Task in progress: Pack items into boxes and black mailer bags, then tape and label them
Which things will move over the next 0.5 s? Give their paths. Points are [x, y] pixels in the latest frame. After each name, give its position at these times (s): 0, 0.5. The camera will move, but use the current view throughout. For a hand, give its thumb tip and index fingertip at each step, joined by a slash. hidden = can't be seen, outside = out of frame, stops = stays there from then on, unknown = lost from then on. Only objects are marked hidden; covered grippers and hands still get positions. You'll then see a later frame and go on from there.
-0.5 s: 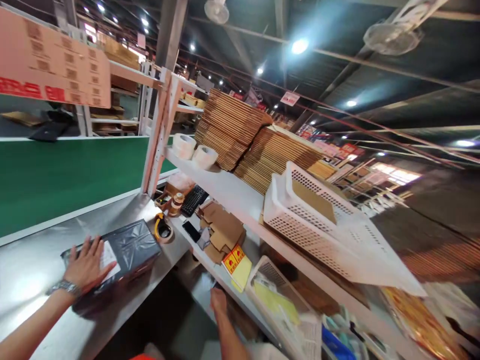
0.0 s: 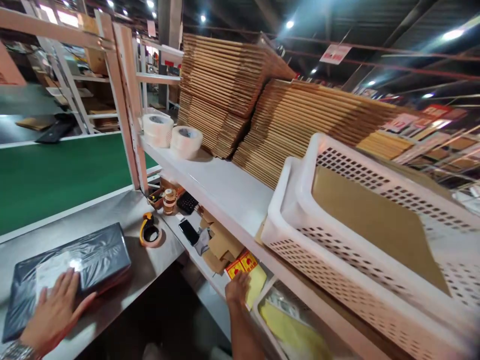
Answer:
red and yellow warning sticker sheet: [247, 274] [211, 309]
right hand: [232, 278]/[238, 271] [211, 321]/[215, 301]

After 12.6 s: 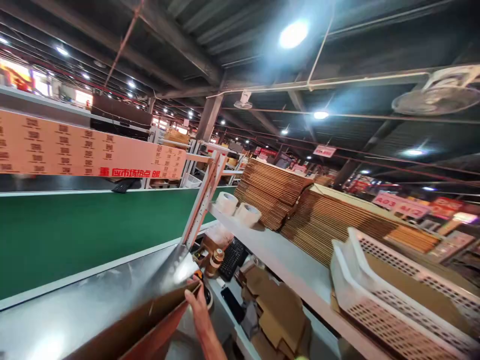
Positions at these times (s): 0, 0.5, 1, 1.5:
brown cardboard box: [139, 331] outside outside outside
right hand: [188, 293]/[188, 277] [173, 335]/[168, 344] outside [130, 355]/[117, 351]

